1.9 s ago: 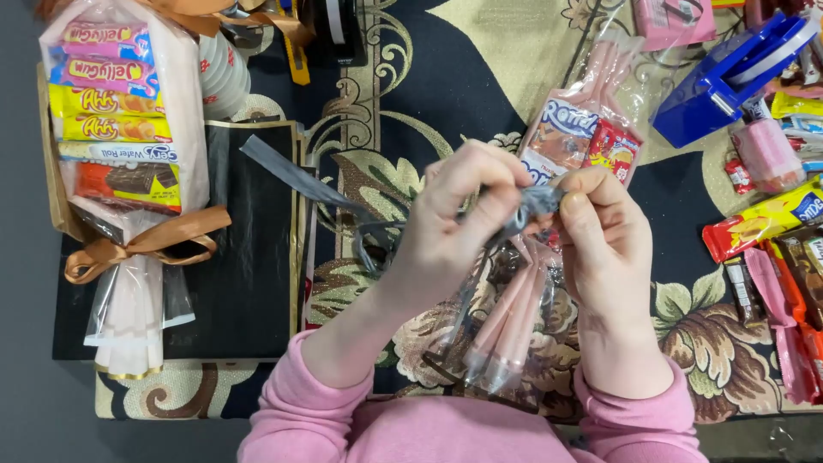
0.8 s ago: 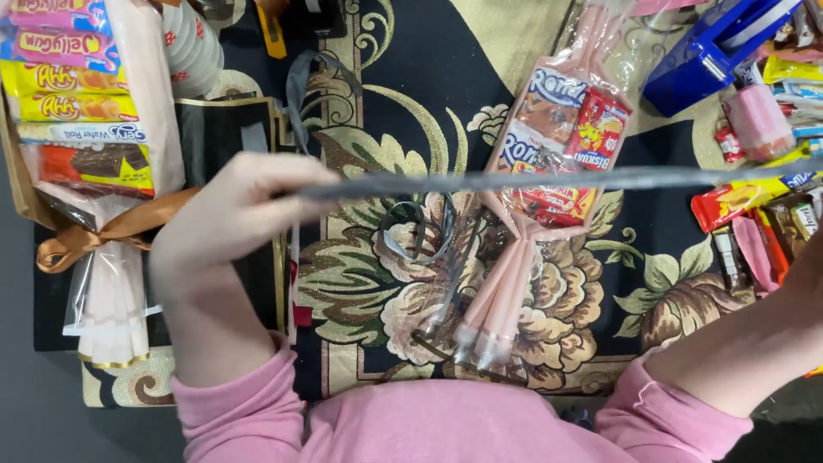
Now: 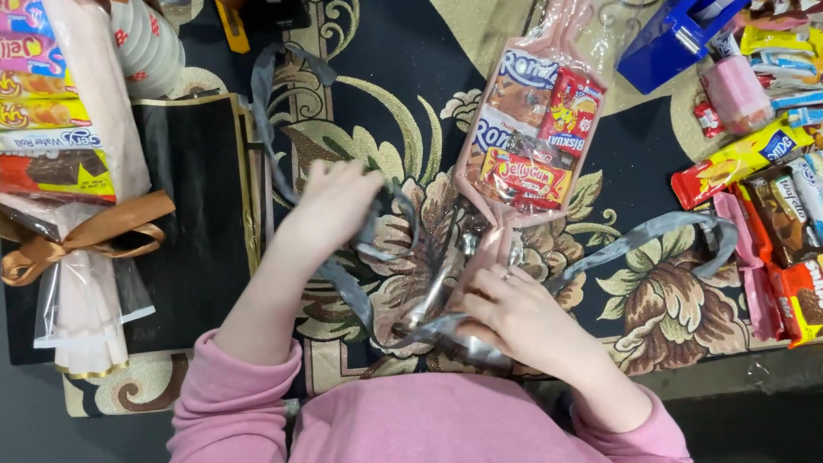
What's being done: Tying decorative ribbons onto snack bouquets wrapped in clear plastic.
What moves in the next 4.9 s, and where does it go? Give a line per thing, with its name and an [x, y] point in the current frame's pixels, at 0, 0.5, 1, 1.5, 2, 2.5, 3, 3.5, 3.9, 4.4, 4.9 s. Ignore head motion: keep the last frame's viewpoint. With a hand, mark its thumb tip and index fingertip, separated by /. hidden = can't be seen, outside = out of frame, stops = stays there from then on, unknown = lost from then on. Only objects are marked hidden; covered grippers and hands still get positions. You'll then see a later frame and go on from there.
pink candy-shaped snack bouquet in clear plastic: [532, 132] [532, 132] [550, 137] [602, 135] [628, 127] [640, 125] [535, 140] stops
grey satin ribbon: [495, 345] [634, 236] [684, 229] [719, 244] [730, 248] [732, 248] [517, 234] [498, 232] [505, 234] [507, 246] [569, 212]
grey satin ribbon: [285, 180] [288, 147] stops
left hand: [361, 209]/[370, 186] [410, 169]/[422, 159] [465, 163]/[479, 157] [506, 237]/[517, 236] [521, 237]/[517, 235] [505, 223]/[494, 221] [323, 187]/[321, 186] [408, 211]/[413, 199] [406, 202]/[402, 208] [407, 118]/[407, 112] [548, 176]/[569, 157]
right hand: [463, 325]/[463, 308] [703, 214]/[709, 187] [609, 184]/[590, 182] [677, 167]/[633, 164] [709, 159]/[661, 150] [707, 161]/[659, 152] [560, 183]/[548, 190] [551, 259]/[554, 253] [596, 271]/[598, 262] [623, 267]/[628, 248] [579, 193]/[576, 188]

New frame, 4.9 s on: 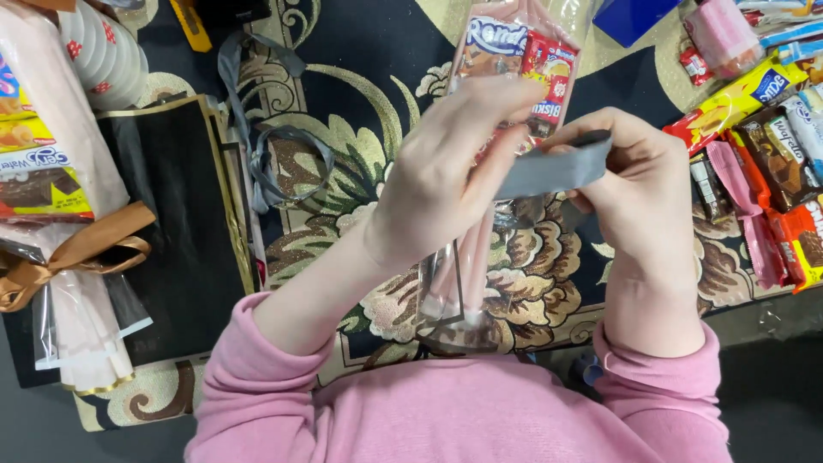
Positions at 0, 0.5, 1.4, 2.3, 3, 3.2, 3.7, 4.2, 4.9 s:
grey satin ribbon: [547, 174] [579, 188] [500, 204] [502, 196] [474, 206] [470, 205] [473, 208] [477, 205] [477, 200]
left hand: [514, 135]/[530, 111] [536, 172]/[517, 186] [494, 191]/[512, 188] [455, 184]/[469, 185] [414, 191]/[430, 185] [389, 176]/[398, 179] [411, 194]/[409, 176] [446, 201]/[452, 194] [394, 193]/[405, 196]
right hand: [551, 151]/[549, 146] [559, 146]/[547, 146] [497, 228]/[507, 213] [566, 199]/[568, 206] [548, 219]/[544, 215] [553, 219]/[549, 218] [543, 222]/[544, 195] [541, 210]/[534, 199] [567, 209]/[568, 206]

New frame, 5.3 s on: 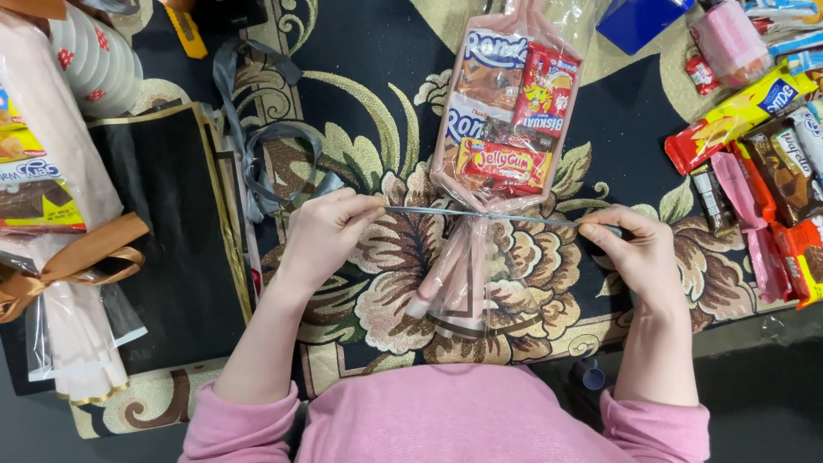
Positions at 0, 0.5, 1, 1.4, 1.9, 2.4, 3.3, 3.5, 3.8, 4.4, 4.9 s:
grey satin ribbon: [478, 215] [478, 215] [486, 218] [495, 212] [514, 197] [516, 206] [518, 193] [518, 198] [503, 210] [517, 219] [515, 221]
left hand: [379, 212]/[385, 203] [400, 228]/[421, 200] [424, 217]/[429, 222] [471, 199]/[492, 199] [491, 183]/[516, 173] [507, 183]/[503, 189] [516, 199]/[526, 192] [514, 199]/[524, 206] [504, 189]/[518, 190] [504, 231]/[519, 222] [494, 223]/[498, 221]
right hand: [582, 228]/[584, 225] [548, 233]/[549, 213] [540, 241]/[534, 239] [564, 215]/[554, 213] [529, 204]/[525, 190] [521, 213]/[523, 198] [520, 203]/[517, 201] [529, 201]/[537, 188] [511, 221]/[514, 216] [506, 207]/[499, 194] [539, 210]/[541, 214]

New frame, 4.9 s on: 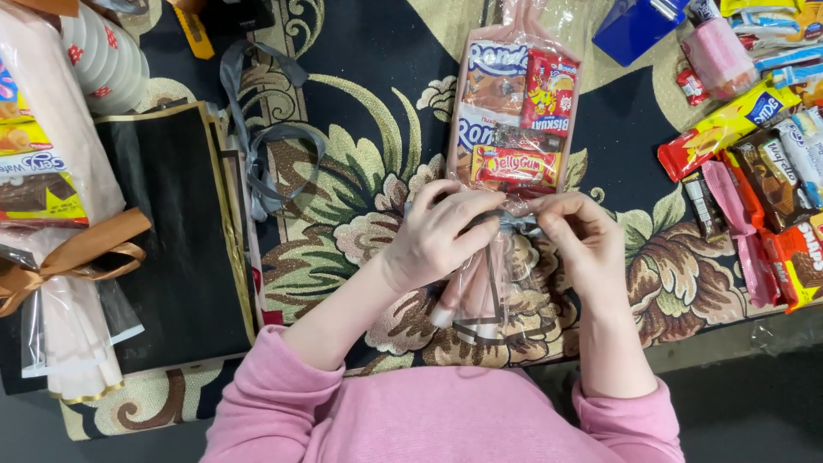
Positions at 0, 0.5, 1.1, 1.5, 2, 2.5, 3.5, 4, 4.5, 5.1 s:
pink candy-shaped snack bouquet in clear plastic: [514, 117] [514, 117] [514, 117] [514, 117] [514, 117] [509, 119] [529, 128] [544, 52] [439, 72] [505, 115]
grey satin ribbon: [514, 221] [515, 223] [509, 224] [501, 225] [495, 219] [495, 219] [507, 234] [627, 198] [642, 58] [571, 0]
left hand: [495, 223]/[498, 222] [464, 220]/[463, 221] [451, 210]/[448, 217] [429, 199]/[431, 209] [461, 330]/[451, 302] [427, 299]/[432, 289] [501, 112]/[466, 89] [466, 88]/[450, 41] [460, 157]/[430, 97] [279, 199]/[287, 183]
right hand: [537, 212]/[539, 217] [561, 244]/[563, 228] [564, 241]/[563, 237] [575, 246]/[575, 248] [604, 148]/[594, 133] [555, 103]/[563, 86] [570, 106]/[582, 91] [629, 123]/[623, 84] [560, 124]/[540, 75] [583, 65]/[557, 37]

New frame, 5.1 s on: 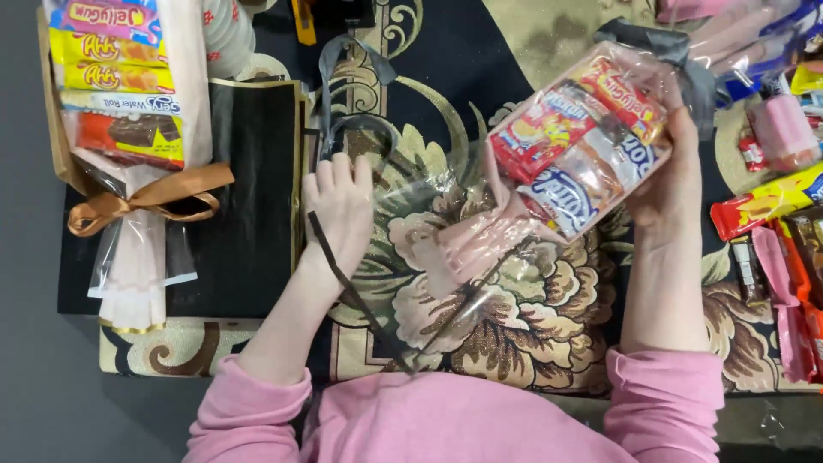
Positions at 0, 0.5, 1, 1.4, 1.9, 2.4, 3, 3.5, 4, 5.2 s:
pink candy-shaped snack bouquet in clear plastic: [581, 144] [552, 166] [562, 162] [562, 162] [559, 168] [593, 155] [607, 142] [586, 147] stops
grey satin ribbon: [669, 51] [605, 66] [610, 69] [610, 69] [608, 71] [624, 56] [649, 44] [640, 51] stops
grey satin ribbon: [337, 129] [365, 114] [514, 147] [376, 149] [341, 197] [375, 193] [417, 170] [477, 199] [480, 205] [564, 254]
left hand: [350, 183]/[360, 169] [394, 132]/[390, 148] [513, 142]/[510, 171] [168, 1]/[178, 28] [462, 167]/[464, 161] [453, 295]/[453, 281] [491, 194]/[487, 186] [538, 384]/[580, 352] [491, 446]/outside [452, 160]/[433, 169]
right hand: [672, 110]/[644, 83] [616, 99]/[601, 99] [566, 224]/[530, 208] [575, 300]/[546, 285] [604, 215]/[595, 206] [645, 193]/[634, 190] [647, 181]/[624, 186] [615, 195]/[601, 198] [572, 245]/[562, 240] [677, 306]/[682, 302]

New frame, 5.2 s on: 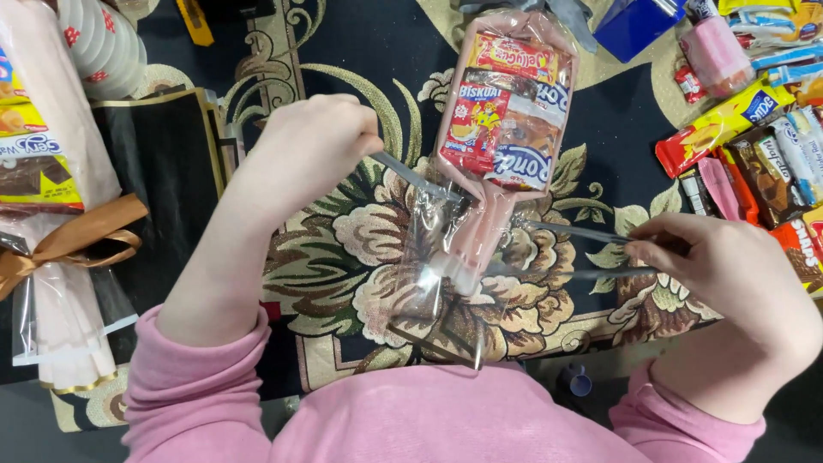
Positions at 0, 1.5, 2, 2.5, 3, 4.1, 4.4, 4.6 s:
grey satin ribbon: [514, 221] [531, 161] [532, 161] [535, 168] [549, 166] [535, 195] [527, 220] [525, 229]
left hand: [379, 145]/[362, 158] [447, 132]/[464, 132] [440, 228]/[431, 197] [421, 212]/[437, 210] [485, 201]/[491, 163] [524, 177]/[556, 179] [536, 195]/[563, 198] [533, 195]/[559, 208]
right hand: [632, 253]/[638, 247] [577, 162]/[583, 151] [577, 154]/[591, 154] [580, 160]/[595, 157] [568, 165]/[579, 162] [567, 229]/[563, 224] [565, 193]/[545, 181] [545, 201]/[538, 192]

